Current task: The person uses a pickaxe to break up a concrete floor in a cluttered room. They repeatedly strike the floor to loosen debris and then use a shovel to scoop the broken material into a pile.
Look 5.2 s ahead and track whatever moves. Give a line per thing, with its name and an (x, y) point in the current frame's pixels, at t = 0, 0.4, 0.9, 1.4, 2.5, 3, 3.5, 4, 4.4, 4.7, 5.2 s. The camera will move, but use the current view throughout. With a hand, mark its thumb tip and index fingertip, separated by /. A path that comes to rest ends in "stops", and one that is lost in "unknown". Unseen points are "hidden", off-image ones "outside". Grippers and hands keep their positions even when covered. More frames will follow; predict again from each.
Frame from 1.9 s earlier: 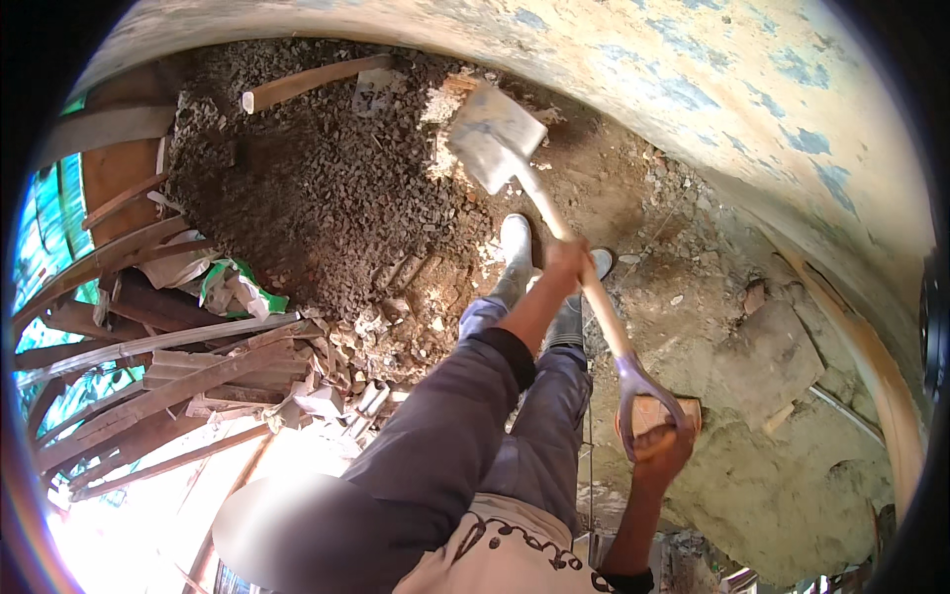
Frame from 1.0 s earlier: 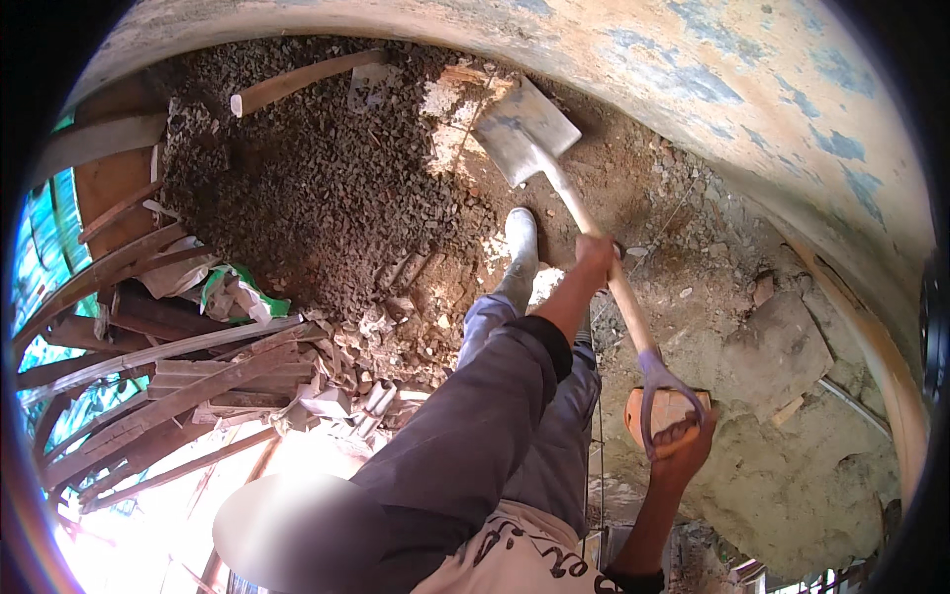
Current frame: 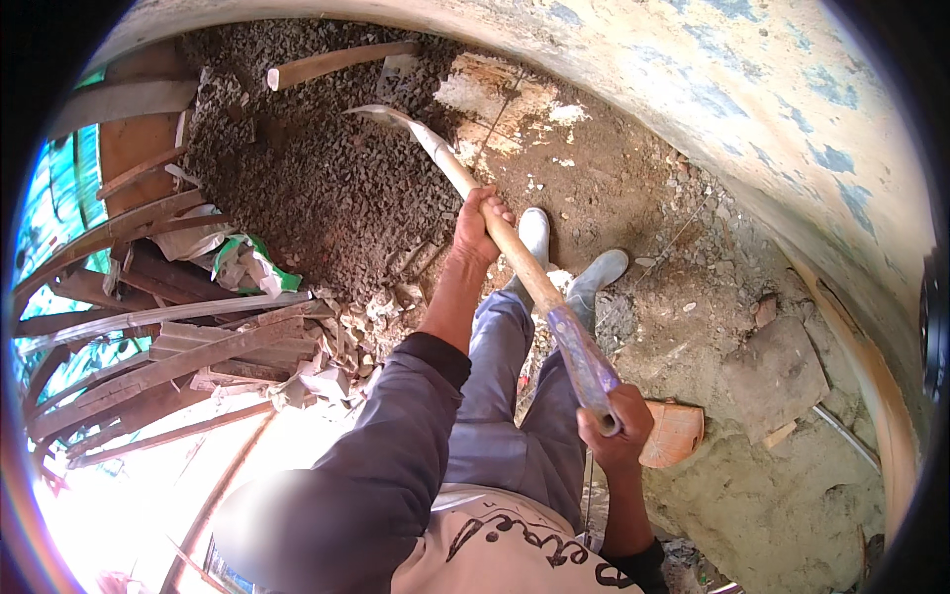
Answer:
shovel with wooden shaft and purple handle: (502, 238) (587, 230) (526, 217) (502, 205) (430, 307) (395, 474) (409, 526) (401, 468) (386, 456) (404, 438) (469, 389)
left hand: (490, 187)/(490, 193) (605, 228)/(607, 232) (510, 181)/(511, 185) (526, 200)/(527, 206) (459, 266)/(468, 266) (420, 448)/(423, 445) (439, 486)/(441, 485) (431, 408)/(433, 403) (413, 411)/(415, 414) (406, 404)/(413, 405) (468, 343)/(471, 346)
right hand: (586, 412)/(606, 396) (732, 422)/(714, 427) (646, 296)/(633, 309) (699, 314)/(684, 331) (758, 248)/(743, 300) (346, 428)/(362, 434) (334, 564)/(348, 555) (284, 521)/(310, 511) (299, 481)/(328, 483) (421, 439)/(454, 449) (665, 455)/(655, 466)

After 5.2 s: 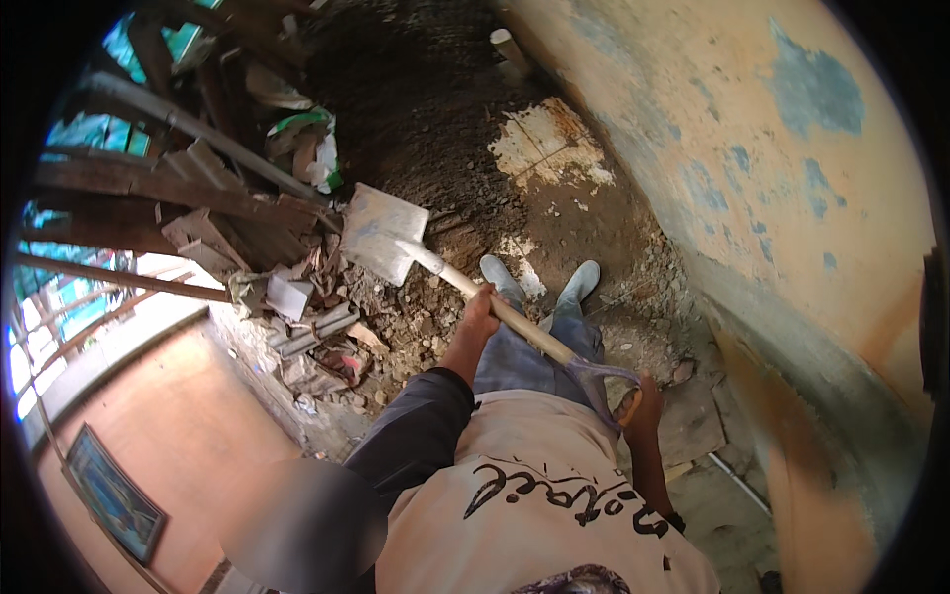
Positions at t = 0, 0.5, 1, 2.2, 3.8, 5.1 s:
shovel with wooden shaft and purple handle: (499, 310) (575, 293) (581, 281) (558, 262) (343, 498) (488, 334)
left hand: (493, 286)/(494, 289) (588, 309)/(589, 310) (593, 294)/(591, 299) (556, 245)/(554, 250) (349, 485)/(354, 486) (481, 309)/(482, 313)
right hand: (646, 375)/(635, 387) (665, 435)/(651, 440) (661, 402)/(649, 410) (632, 342)/(616, 348) (326, 485)/(337, 485) (640, 350)/(633, 370)

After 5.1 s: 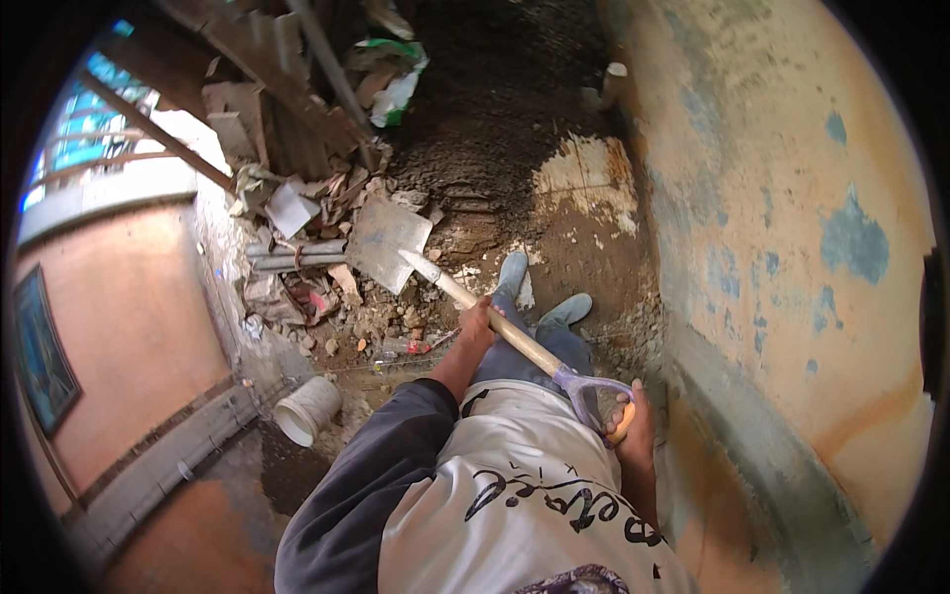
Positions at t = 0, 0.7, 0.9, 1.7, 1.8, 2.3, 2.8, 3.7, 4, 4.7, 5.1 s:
shovel with wooden shaft and purple handle: (497, 322) (591, 331) (584, 320) (575, 325) (568, 313) (548, 304) (553, 301) (544, 305) (580, 327) (568, 283) (566, 263)
left hand: (490, 297)/(488, 300) (593, 350)/(591, 354) (584, 339)/(582, 341) (577, 343)/(575, 347) (569, 330)/(568, 334) (552, 320)/(547, 319) (558, 320)/(554, 324) (551, 330)/(540, 325) (585, 346)/(577, 348) (563, 259)/(562, 265) (574, 270)/(571, 275)
right hand: (639, 384)/(626, 400) (638, 463)/(630, 467) (622, 445)/(617, 453) (614, 448)/(607, 456) (606, 430)/(605, 439) (592, 436)/(578, 439) (581, 431)/(583, 435) (606, 438)/(590, 437) (619, 456)/(607, 457) (615, 370)/(604, 374) (631, 391)/(614, 398)

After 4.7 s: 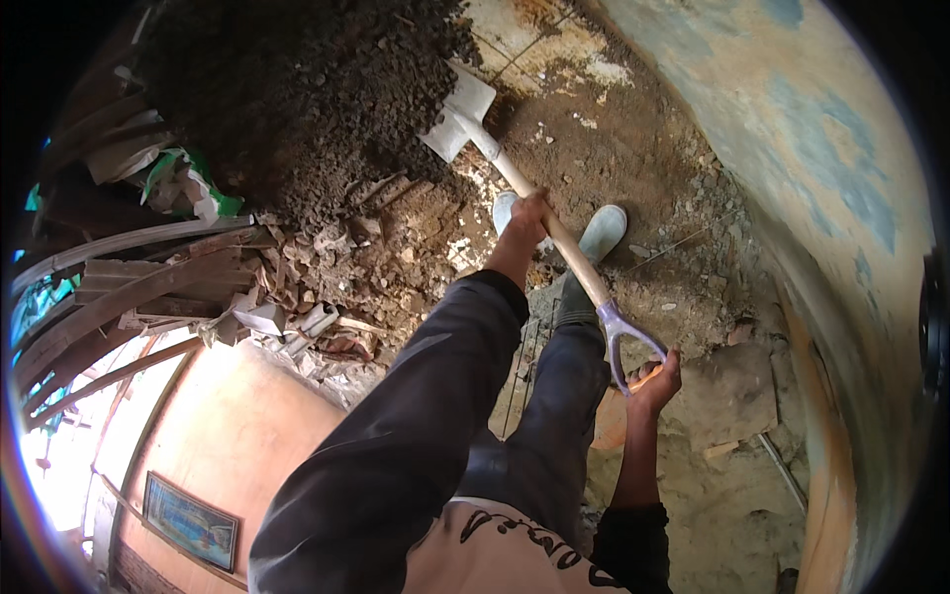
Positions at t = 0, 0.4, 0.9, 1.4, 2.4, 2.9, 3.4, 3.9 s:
shovel with wooden shaft and purple handle: (558, 236) (527, 222) (514, 240) (378, 366) (385, 466) (368, 461) (390, 422) (475, 423)
left hand: (541, 192)/(544, 201) (554, 215)/(553, 224) (556, 224)/(563, 230) (389, 326)/(395, 323) (412, 389)/(419, 382) (383, 379)/(393, 374) (387, 351)/(397, 351) (472, 340)/(475, 346)
right hand: (677, 351)/(661, 362) (706, 387)/(681, 402) (786, 420)/(760, 429) (607, 375)/(633, 382) (262, 549)/(290, 550) (291, 588)/(333, 579) (527, 557)/(530, 549) (666, 549)/(640, 555)

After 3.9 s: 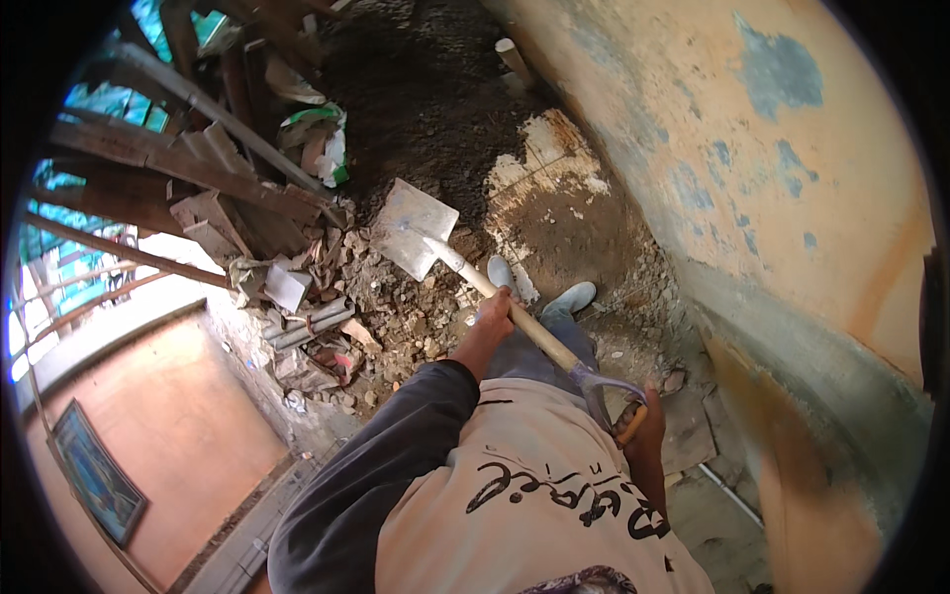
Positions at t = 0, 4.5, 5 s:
shovel with wooden shaft and purple handle: (517, 315) (403, 339) (437, 321)
left hand: (509, 287)/(510, 293) (420, 302)/(420, 307) (455, 291)/(455, 297)

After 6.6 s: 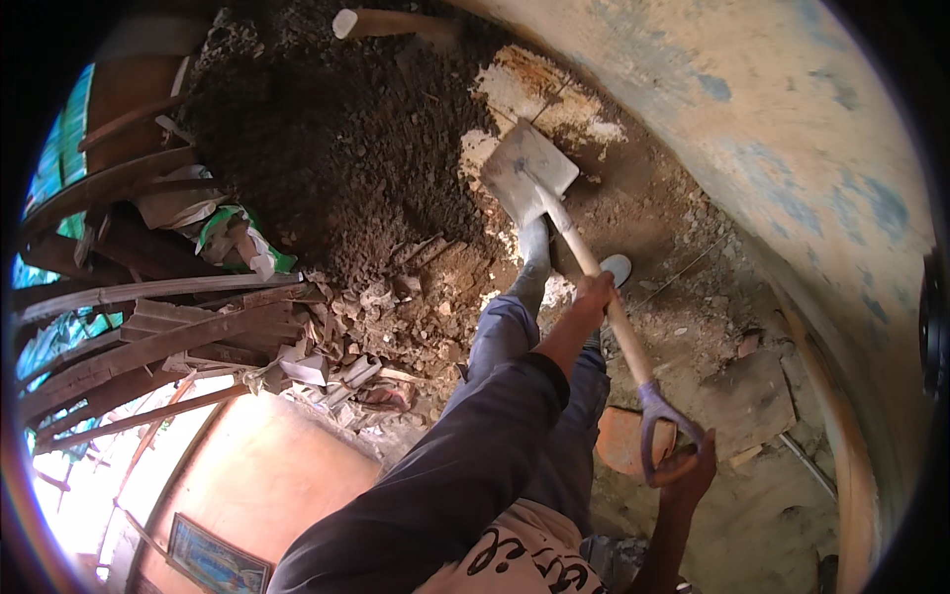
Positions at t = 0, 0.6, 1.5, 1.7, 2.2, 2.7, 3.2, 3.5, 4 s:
shovel with wooden shaft and purple handle: (589, 267) (552, 244) (570, 235) (559, 216) (576, 247) (488, 258) (471, 281) (428, 342) (382, 572)
left hand: (612, 274)/(611, 281) (545, 208)/(544, 215) (570, 213)/(568, 217) (549, 185)/(550, 190) (567, 217)/(566, 222) (521, 245)/(522, 252) (488, 268)/(494, 274) (446, 313)/(453, 317) (392, 546)/(393, 545)
right hand: (714, 429)/(694, 435) (654, 339)/(643, 348) (708, 345)/(696, 358) (697, 309)/(686, 324) (724, 350)/(714, 368) (740, 399)/(722, 419) (801, 352)/(783, 364) (688, 331)/(710, 360) (328, 593)/(342, 582)

